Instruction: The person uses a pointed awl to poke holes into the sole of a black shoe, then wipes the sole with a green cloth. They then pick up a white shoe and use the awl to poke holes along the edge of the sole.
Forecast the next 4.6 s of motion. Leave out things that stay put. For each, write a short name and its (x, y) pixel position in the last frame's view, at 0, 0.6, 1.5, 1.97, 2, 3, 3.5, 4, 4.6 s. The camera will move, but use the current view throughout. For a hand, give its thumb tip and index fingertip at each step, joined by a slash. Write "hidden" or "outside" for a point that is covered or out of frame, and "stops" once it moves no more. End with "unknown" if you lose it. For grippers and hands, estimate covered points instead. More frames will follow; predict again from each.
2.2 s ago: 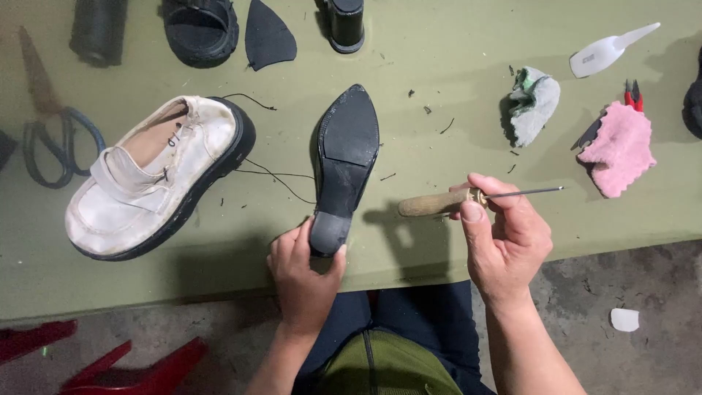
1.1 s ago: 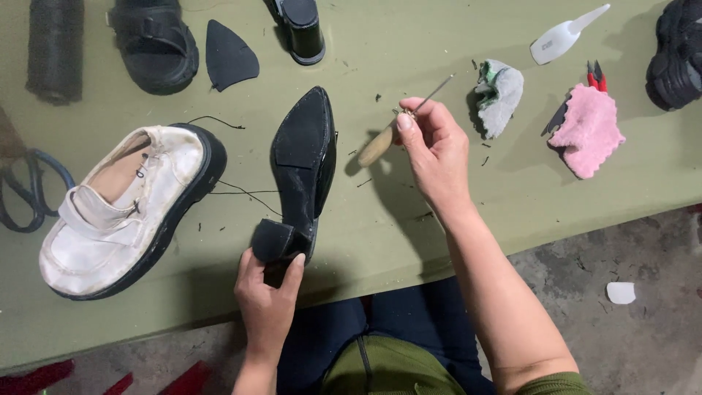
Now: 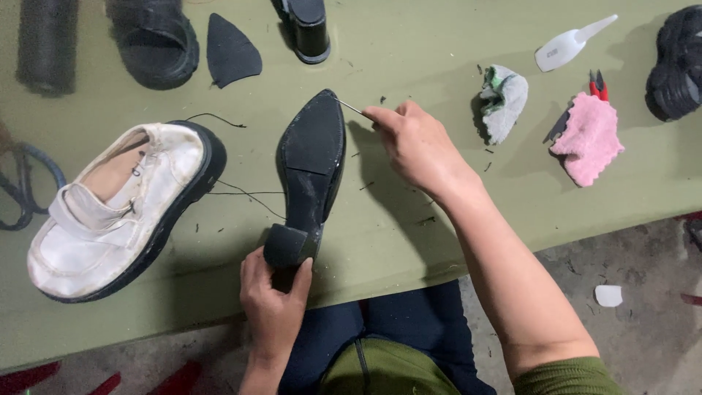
wooden-handled awl: (375, 123) (371, 111) (374, 119) (375, 122) (375, 122) (381, 146) (384, 166) (374, 198) (355, 137)
right hand: (382, 123)/(367, 110) (380, 112)/(362, 102) (381, 122)/(367, 111) (379, 125)/(368, 113) (379, 125)/(368, 113) (385, 150)/(376, 139) (389, 172)/(377, 158) (382, 205)/(367, 190) (354, 156)/(352, 113)

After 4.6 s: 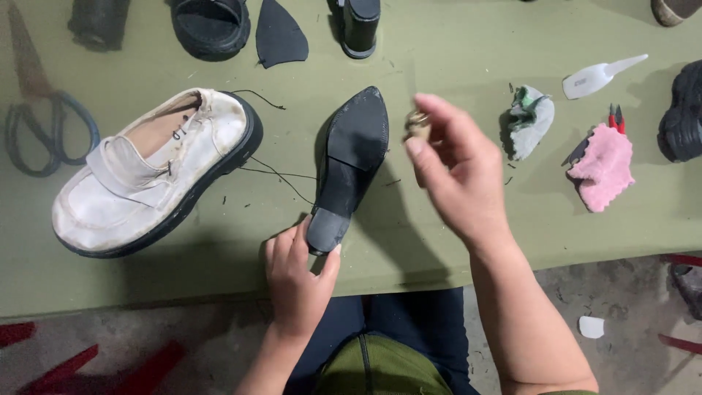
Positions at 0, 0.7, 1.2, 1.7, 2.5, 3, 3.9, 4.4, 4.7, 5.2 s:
wooden-handled awl: (417, 123) (351, 116) (360, 117) (438, 131) (409, 134) (404, 131) (415, 137) (410, 133) (412, 135) (362, 145)
right hand: (412, 141)/(418, 100) (345, 126)/(350, 105) (351, 127)/(358, 108) (429, 134)/(444, 118) (403, 140)/(408, 125) (396, 137)/(402, 122) (407, 141)/(412, 130) (402, 136)/(411, 129) (403, 139)/(412, 124) (353, 152)/(366, 143)

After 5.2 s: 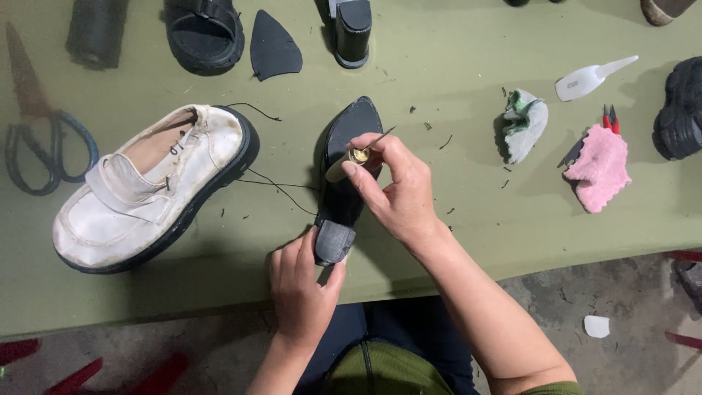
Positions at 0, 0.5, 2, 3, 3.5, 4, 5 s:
wooden-handled awl: (356, 156) (367, 151) (396, 63) (356, 120) (383, 69) (400, 122) (391, 72)
right hand: (348, 163)/(360, 154) (358, 158)/(368, 148) (393, 57)/(400, 39) (346, 126)/(351, 110) (378, 71)/(384, 51) (395, 123)/(405, 123) (387, 68)/(390, 53)

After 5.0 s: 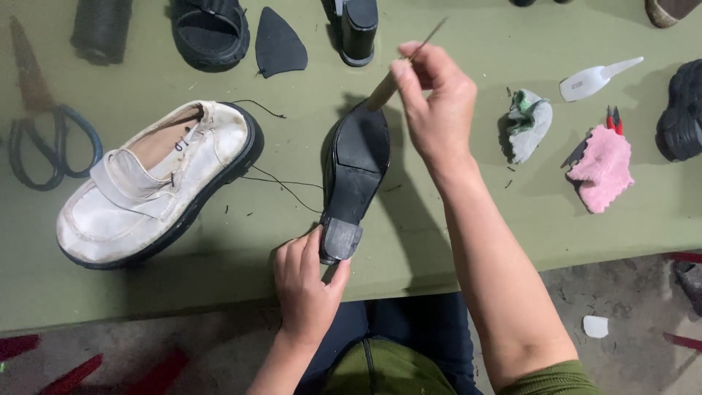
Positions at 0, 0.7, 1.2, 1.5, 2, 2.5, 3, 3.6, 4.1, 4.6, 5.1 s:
black pointed-toe heeled shoe: (354, 179) (356, 180) (357, 180) (349, 185) (356, 181) (358, 180) (361, 180) (369, 177) (371, 168) (369, 167) (363, 165)
wooden-handled awl: (400, 69) (424, 137) (418, 143) (362, 138) (403, 62) (446, 106) (463, 184) (465, 176) (448, 178) stops
green and grey cloth: (529, 124) (529, 124) (529, 124) (529, 124) (529, 124) (529, 124) (529, 124) (529, 124) (529, 124) (530, 116) (384, 108)
left hand: (341, 251)/(320, 230) (342, 250)/(322, 230) (343, 253)/(321, 232) (344, 253)/(321, 232) (342, 254)/(321, 230) (343, 250)/(323, 231) (349, 252)/(327, 233) (387, 256)/(362, 231) (380, 248)/(361, 224) (392, 242)/(360, 217) (386, 245)/(356, 217)
right hand: (397, 65)/(399, 50) (409, 133)/(410, 124) (395, 133)/(400, 126) (348, 138)/(351, 119) (393, 60)/(397, 43) (432, 100)/(434, 92) (453, 164)/(448, 150) (443, 158)/(464, 147) (523, 131)/(530, 132) (542, 128)/(548, 106) (405, 126)/(400, 102)

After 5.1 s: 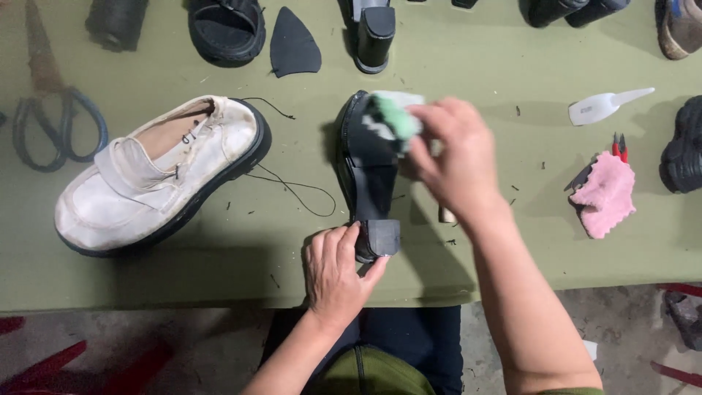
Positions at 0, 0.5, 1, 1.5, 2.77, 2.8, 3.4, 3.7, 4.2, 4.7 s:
green and grey cloth: (395, 118) (357, 114) (373, 145) (438, 121) (439, 137) (443, 133) (470, 128) (485, 150) stops
right hand: (414, 138)/(411, 114) (379, 126)/(372, 117) (379, 139)/(377, 135) (458, 122)/(446, 115) (456, 137)/(444, 131) (462, 134)/(450, 128) (447, 162)/(460, 120) (375, 175)/(379, 142) (371, 169)/(376, 139) (371, 162)/(378, 137)

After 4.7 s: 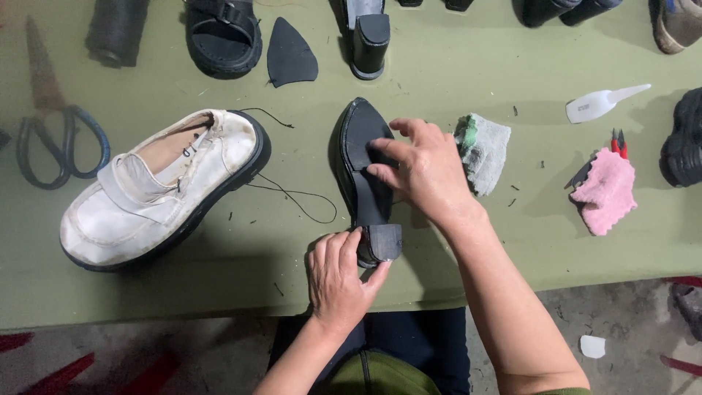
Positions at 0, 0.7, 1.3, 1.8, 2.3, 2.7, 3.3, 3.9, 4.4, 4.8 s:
black pointed-toe heeled shoe: (363, 180) (372, 179) (365, 177) (361, 178) (367, 181) (364, 182) (362, 183) (360, 195) (362, 194) (366, 186)
green and grey cloth: (483, 151) (485, 135) (436, 109) (406, 172) (410, 216) (389, 244) (410, 226) (304, 130) (384, 100) (363, 145)
left hand: (389, 259)/(357, 231) (384, 256)/(358, 232) (368, 262)/(338, 233) (367, 261)/(338, 233) (367, 264)/(340, 234) (366, 262)/(339, 234) (364, 265)/(339, 233) (364, 266)/(345, 238) stops
right hand: (370, 167)/(375, 142) (491, 156)/(490, 133) (444, 131)/(434, 105) (418, 198)/(396, 168) (437, 237)/(410, 212) (405, 261)/(386, 235) (428, 246)/(413, 231) (343, 137)/(314, 122) (327, 113)/(344, 127) (321, 182)/(333, 180)

